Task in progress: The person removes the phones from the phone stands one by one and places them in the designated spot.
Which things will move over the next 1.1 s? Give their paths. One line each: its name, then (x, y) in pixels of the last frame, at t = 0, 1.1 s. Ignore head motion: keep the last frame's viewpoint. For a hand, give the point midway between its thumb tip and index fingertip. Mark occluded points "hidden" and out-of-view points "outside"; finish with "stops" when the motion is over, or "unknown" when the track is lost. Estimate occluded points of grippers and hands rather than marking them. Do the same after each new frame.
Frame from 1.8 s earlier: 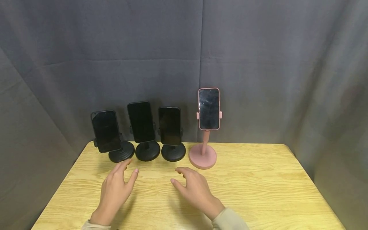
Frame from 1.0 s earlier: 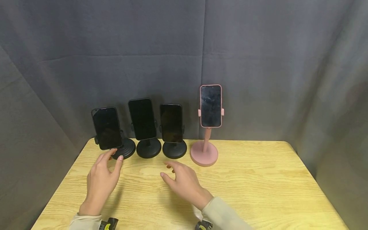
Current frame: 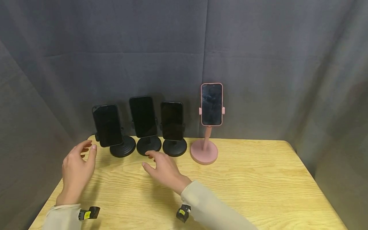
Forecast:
left hand: (99, 141) (100, 132)
right hand: (147, 155) (130, 137)

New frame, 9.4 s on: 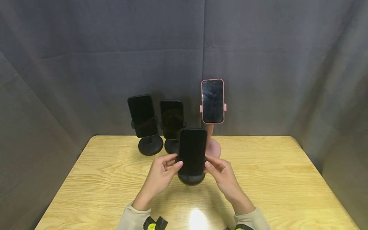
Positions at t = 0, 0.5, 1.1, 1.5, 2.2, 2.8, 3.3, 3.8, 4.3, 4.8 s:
right hand: (202, 157) (207, 147) (197, 135) (191, 138) (189, 138) (190, 137) (190, 136) stops

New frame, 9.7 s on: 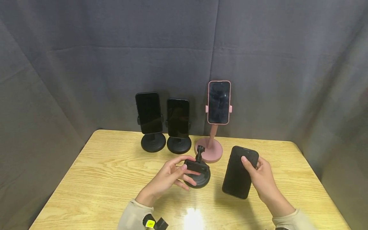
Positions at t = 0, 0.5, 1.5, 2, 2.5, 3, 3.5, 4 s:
black smartphone: (240, 172) (241, 178) (237, 182) (235, 184) (235, 186) (234, 186) (239, 189) (246, 192)
black phone stand with ridged round base: (197, 169) (197, 169) (197, 170) (196, 171) (193, 170) (190, 170) (184, 167) (179, 166)
left hand: (192, 159) (193, 162) (193, 164) (191, 166) (189, 166) (185, 165) (178, 164) (172, 164)
right hand: (238, 154) (238, 159) (235, 161) (233, 163) (232, 165) (231, 165) (235, 166) (242, 169)

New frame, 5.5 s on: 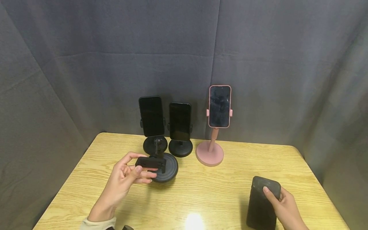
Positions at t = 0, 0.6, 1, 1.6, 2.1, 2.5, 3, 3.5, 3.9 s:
black smartphone: (263, 204) (273, 206) (277, 209) (282, 213) (287, 215) (290, 217) (293, 219) (297, 222) (299, 223)
black phone stand with ridged round base: (159, 164) (147, 161) (141, 157) (131, 153) (123, 149) (119, 145) (119, 143) (119, 141) (122, 140)
left hand: (148, 159) (135, 157) (128, 154) (116, 148) (109, 144) (106, 139) (109, 136) (112, 132) (114, 130)
right hand: (259, 182) (266, 184) (270, 186) (276, 192) (280, 195) (282, 199) (284, 203) (286, 206) (289, 207)

